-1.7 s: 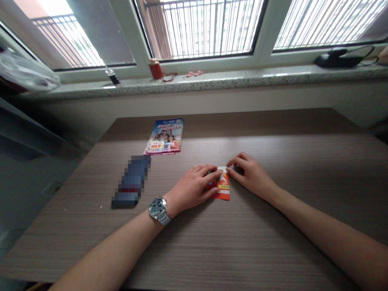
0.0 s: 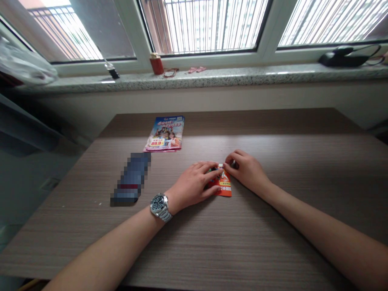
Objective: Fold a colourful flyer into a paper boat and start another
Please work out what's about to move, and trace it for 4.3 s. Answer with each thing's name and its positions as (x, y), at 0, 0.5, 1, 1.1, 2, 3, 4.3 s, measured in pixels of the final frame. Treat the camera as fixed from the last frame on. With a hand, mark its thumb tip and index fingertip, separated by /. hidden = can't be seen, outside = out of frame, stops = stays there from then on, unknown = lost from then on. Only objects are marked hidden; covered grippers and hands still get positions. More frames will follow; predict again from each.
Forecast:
left hand: (220, 188)/(225, 172) (220, 186)/(225, 171) (220, 187)/(226, 171) (220, 187)/(226, 170) (219, 187)/(225, 170) (214, 178)/(220, 169) (215, 178)/(221, 169)
right hand: (225, 165)/(228, 167) (231, 162)/(233, 165) (230, 165)/(231, 167) (230, 166)/(231, 168) (231, 198)/(237, 191) (230, 174)/(225, 173) (232, 180)/(229, 171)

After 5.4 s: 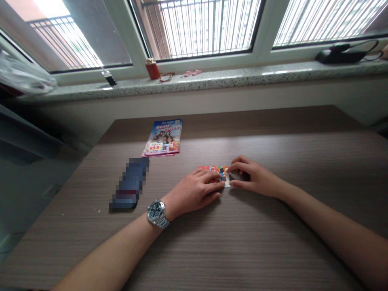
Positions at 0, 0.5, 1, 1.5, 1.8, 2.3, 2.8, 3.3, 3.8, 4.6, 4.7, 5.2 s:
folded orange and white flyer: (217, 175) (215, 174) (214, 170) (215, 168) (215, 169) (214, 168) (216, 168) (216, 168) (216, 168) (212, 164) stops
left hand: (220, 195)/(227, 186) (219, 192)/(226, 183) (216, 186)/(221, 174) (214, 182)/(219, 173) (214, 181)/(219, 174) (208, 176)/(221, 163) (214, 180)/(223, 166) (215, 182)/(220, 177) (209, 177)/(222, 164) (200, 167)/(208, 161) (200, 170)/(211, 166) (210, 179)/(214, 170)
right hand: (232, 183)/(228, 175) (231, 178)/(222, 169) (231, 180)/(222, 176) (231, 180)/(222, 175) (232, 177)/(224, 174) (230, 183)/(221, 181) (232, 177)/(226, 178) (231, 177)/(223, 176) (231, 181)/(224, 179) stops

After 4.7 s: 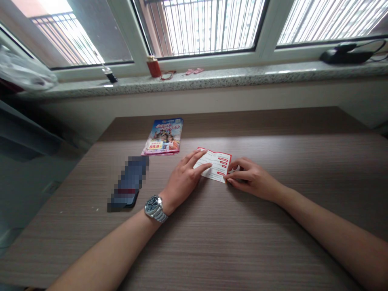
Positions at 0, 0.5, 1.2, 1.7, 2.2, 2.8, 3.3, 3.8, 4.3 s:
folded orange and white flyer: (212, 165) (210, 165) (212, 164) (216, 169) stops
left hand: (199, 170)/(211, 166) (210, 180)/(214, 170) (211, 180)/(215, 174) (218, 193)/(226, 181) (219, 193)/(226, 180) (220, 198)/(229, 183) (220, 199)/(229, 184) (219, 197)/(228, 183) (219, 196)/(227, 182)
right hand: (230, 181)/(224, 181) (231, 180)/(225, 181) (231, 179)/(223, 177) (233, 173)/(225, 170) (230, 172)/(223, 169) (227, 171)/(225, 169) (235, 187)/(222, 179) (234, 189)/(222, 175) (235, 189)/(223, 176)

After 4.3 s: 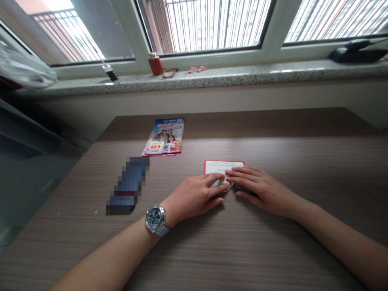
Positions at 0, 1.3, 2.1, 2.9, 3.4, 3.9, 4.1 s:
left hand: (223, 201)/(231, 186) (223, 209)/(232, 193) (222, 204)/(230, 193) (222, 203)/(231, 191) (224, 207)/(233, 192) stops

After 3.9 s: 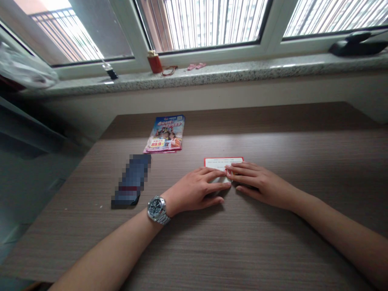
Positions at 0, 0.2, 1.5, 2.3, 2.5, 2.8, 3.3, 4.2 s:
left hand: (224, 201)/(231, 187) (224, 202)/(231, 187) (225, 210)/(232, 188) (224, 209)/(232, 189) (224, 210)/(233, 189) (224, 207)/(232, 190) (221, 206)/(231, 197) (222, 208)/(233, 189)
right hand: (240, 188)/(226, 177) (240, 188)/(227, 177) (241, 188)/(227, 178) (246, 184)/(234, 180) (252, 176)/(240, 174) (254, 173)/(245, 172) (254, 173)/(245, 172) (243, 192)/(230, 176)

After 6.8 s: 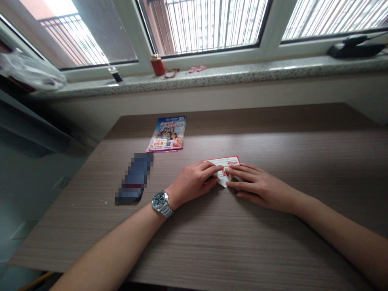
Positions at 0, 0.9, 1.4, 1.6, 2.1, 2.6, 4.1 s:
left hand: (218, 179)/(224, 170) (219, 176)/(221, 163) (219, 189)/(224, 177) (220, 194)/(226, 178) (221, 198)/(230, 178) (222, 200)/(231, 181) (224, 196)/(232, 180)
right hand: (240, 193)/(226, 185) (237, 198)/(223, 188) (239, 195)/(225, 186) (240, 195)/(226, 185) (241, 190)/(227, 178) stops

